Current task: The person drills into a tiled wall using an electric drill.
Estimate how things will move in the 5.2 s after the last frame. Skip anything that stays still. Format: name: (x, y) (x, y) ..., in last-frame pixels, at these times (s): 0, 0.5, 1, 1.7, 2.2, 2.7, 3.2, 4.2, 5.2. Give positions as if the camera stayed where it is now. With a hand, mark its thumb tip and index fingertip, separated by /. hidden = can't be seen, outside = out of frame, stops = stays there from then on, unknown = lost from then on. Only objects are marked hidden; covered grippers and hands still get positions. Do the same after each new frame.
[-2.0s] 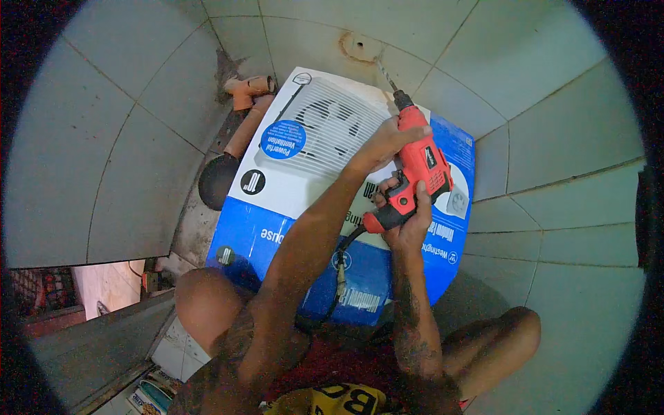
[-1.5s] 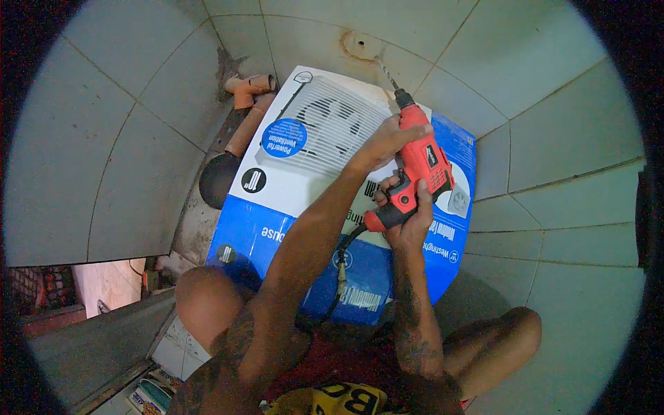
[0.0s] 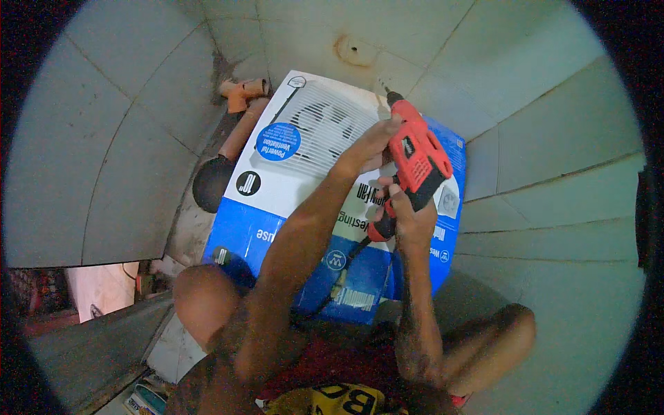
red electric drill: (415, 154) (377, 149) (359, 160) (348, 162) (361, 164) (356, 162) (355, 164) (359, 161) (359, 160)
left hand: (403, 119)/(421, 127) (371, 92)/(405, 132) (397, 126)/(375, 131) (371, 129)/(358, 135) (374, 127)/(350, 132) (366, 123)/(342, 128) (368, 127)/(337, 123) (382, 165)/(335, 141) (379, 165)/(337, 140)
right hand: (392, 188)/(396, 177) (384, 208)/(406, 162) (340, 211)/(383, 174) (342, 212)/(376, 170) (356, 214)/(389, 174) stops

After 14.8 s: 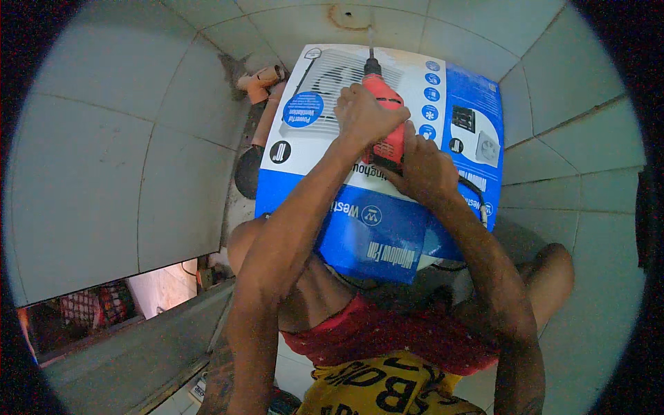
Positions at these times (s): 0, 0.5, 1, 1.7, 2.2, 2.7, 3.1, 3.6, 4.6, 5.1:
red electric drill: (385, 113) (387, 115) (399, 112) (393, 111) (381, 114) (379, 116) (385, 119) stops
left hand: (406, 114)/(361, 92) (408, 114)/(362, 92) (420, 112)/(379, 89) (418, 119)/(377, 95) (405, 117)/(362, 98) (403, 114)/(356, 99) (403, 113)/(365, 101) (406, 111)/(365, 93) (400, 124)/(363, 97) (396, 124)/(370, 99)
right hand: (382, 170)/(416, 124) (380, 172)/(416, 123) (396, 167)/(422, 122) (391, 170)/(419, 124) (373, 175)/(392, 128) (378, 168)/(412, 119) (381, 173)/(419, 131) (399, 178)/(424, 143) (400, 178)/(422, 144) (407, 180)/(427, 153)

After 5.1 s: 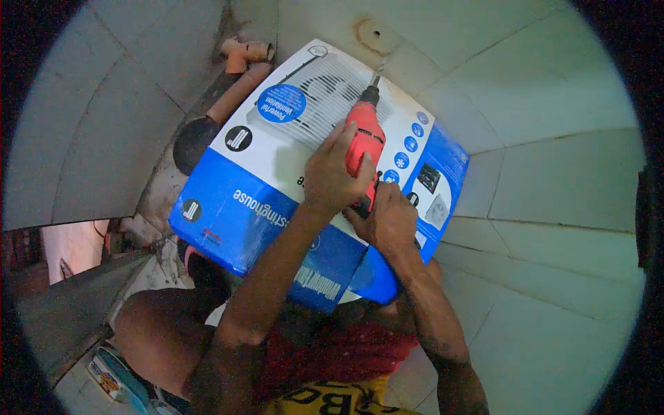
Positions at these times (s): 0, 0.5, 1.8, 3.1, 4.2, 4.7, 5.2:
left hand: (367, 157)/(354, 122) (365, 157)/(355, 123) (367, 157)/(356, 122) (368, 157)/(356, 122) (378, 168)/(358, 119) (380, 158)/(358, 113) (389, 153)/(347, 114)

